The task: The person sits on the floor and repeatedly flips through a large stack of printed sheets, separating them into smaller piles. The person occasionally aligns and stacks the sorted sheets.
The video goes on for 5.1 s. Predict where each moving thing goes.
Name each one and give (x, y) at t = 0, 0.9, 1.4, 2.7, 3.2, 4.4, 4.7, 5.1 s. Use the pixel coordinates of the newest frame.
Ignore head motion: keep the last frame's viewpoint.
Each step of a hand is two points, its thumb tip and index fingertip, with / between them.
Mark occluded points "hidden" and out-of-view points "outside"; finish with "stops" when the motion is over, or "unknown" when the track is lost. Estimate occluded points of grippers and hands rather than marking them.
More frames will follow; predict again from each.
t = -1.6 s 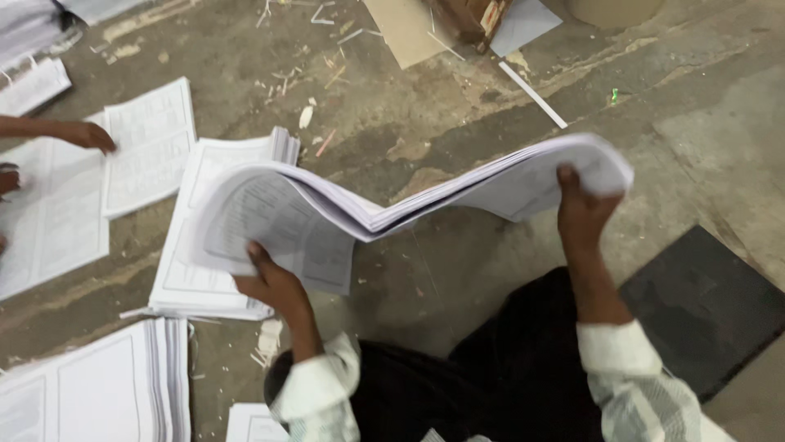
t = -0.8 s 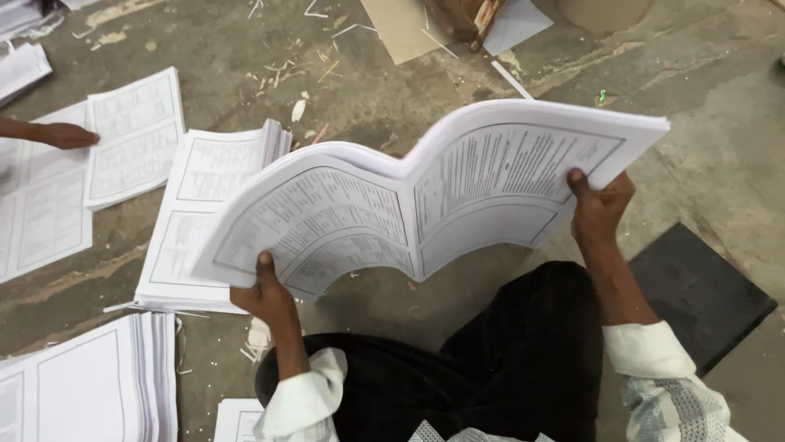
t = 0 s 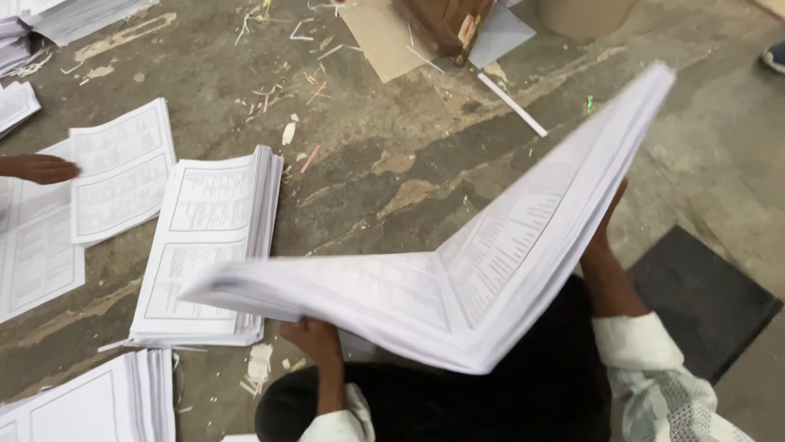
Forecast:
stack of large printed sheets: (454, 301) (433, 171) (433, 184) (427, 176) (420, 171) (428, 169) (419, 175) (415, 173)
left hand: (317, 292)/(309, 292) (391, 245)/(393, 249) (386, 250)/(386, 255) (387, 265)/(387, 268) (395, 257)/(395, 260) (398, 260)/(401, 263) (383, 272)/(389, 277) (375, 276)/(381, 279)
right hand: (576, 176)/(586, 175) (444, 110)/(446, 95) (535, 114)/(542, 100) (527, 126)/(532, 112) (519, 119)/(525, 111) (462, 144)/(461, 142) (451, 155)/(450, 153) (445, 166)/(445, 166)

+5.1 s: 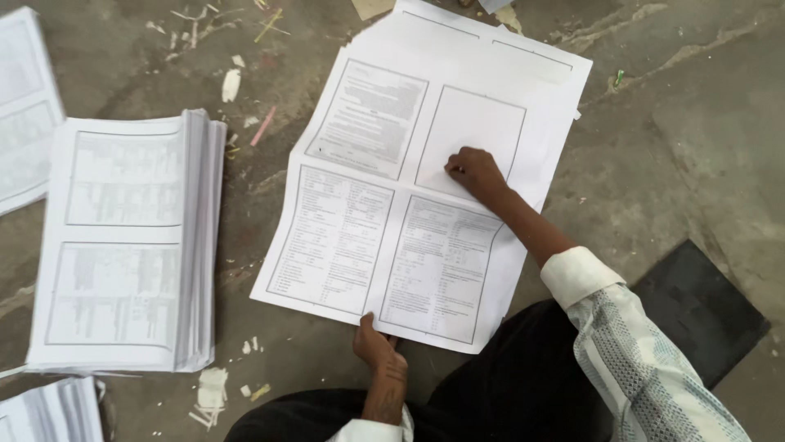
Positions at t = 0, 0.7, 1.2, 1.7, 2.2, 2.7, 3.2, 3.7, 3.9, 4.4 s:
stack of large printed sheets: (415, 182) (407, 199) (421, 221) (457, 207) stops
bunch of folded printed sheets: hidden hidden hidden (379, 256) outside outside outside (309, 438) outside (315, 431)
left hand: (367, 313)/(373, 310) (344, 330)/(346, 326) (383, 377)/(353, 358) (343, 426)/(353, 377) outside/(304, 422) outside/(287, 438) outside/(284, 439) outside/(260, 433) outside/(290, 426) (257, 439)/(278, 414)
right hand: (451, 172)/(451, 171) (454, 188)/(454, 189) (433, 206)/(434, 202) (390, 312)/(382, 305) (395, 247)/(395, 221) (398, 248)/(400, 211) (392, 252)/(400, 208) (373, 301)/(367, 268) (389, 248)/(393, 214) (393, 234)/(402, 202)

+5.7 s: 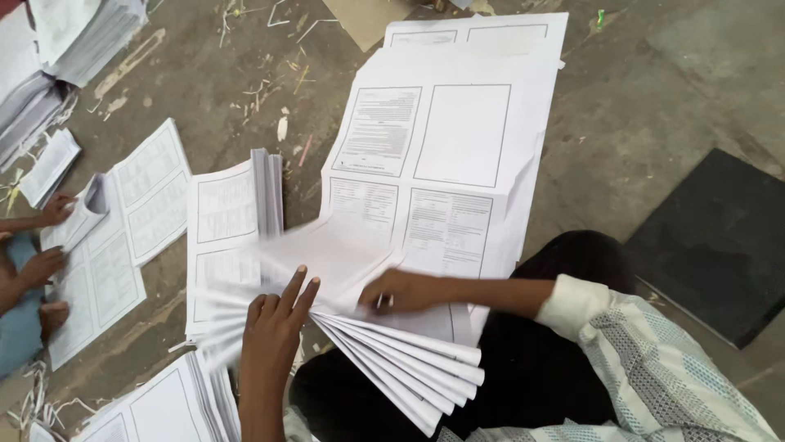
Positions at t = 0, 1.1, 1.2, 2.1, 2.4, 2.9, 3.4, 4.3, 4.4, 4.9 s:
bunch of folded printed sheets: (337, 327) (334, 323) (322, 315) (326, 320) (327, 322) (329, 321) stops
left hand: (277, 320)/(302, 284) (281, 308)/(298, 274) (279, 310)/(294, 279) (291, 310)/(301, 293) (286, 309)/(297, 297) (291, 308)/(303, 289) stops
right hand: (380, 292)/(372, 291) (373, 287)/(370, 285) (372, 266)/(367, 264) (411, 219)/(407, 212) (384, 240)/(378, 228) (380, 271)/(370, 265) (377, 288)/(367, 287) (414, 212)/(411, 207) (390, 260)/(384, 259) (406, 223)/(402, 220)

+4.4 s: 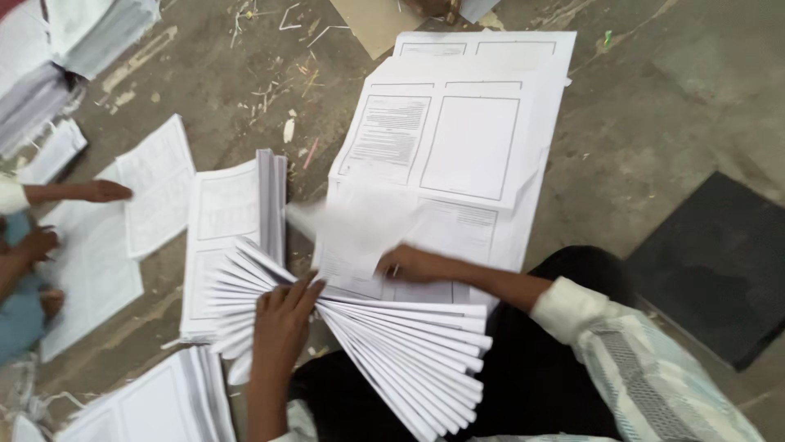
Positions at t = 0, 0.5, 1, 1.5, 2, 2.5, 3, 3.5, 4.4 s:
left hand: (304, 309)/(317, 284) (302, 311)/(318, 291) (305, 309)/(316, 296) (307, 309)/(317, 298) (307, 309)/(317, 298) (307, 308)/(315, 294) (300, 313)/(314, 286) (309, 314)/(318, 287) (307, 313)/(319, 300)
right hand: (398, 267)/(392, 266) (414, 231)/(410, 228) (422, 220)/(425, 207) (430, 193)/(436, 170) (411, 215)/(412, 188) (389, 244)/(383, 247) (385, 294)/(378, 297) (401, 276)/(394, 275) (417, 211)/(424, 177)

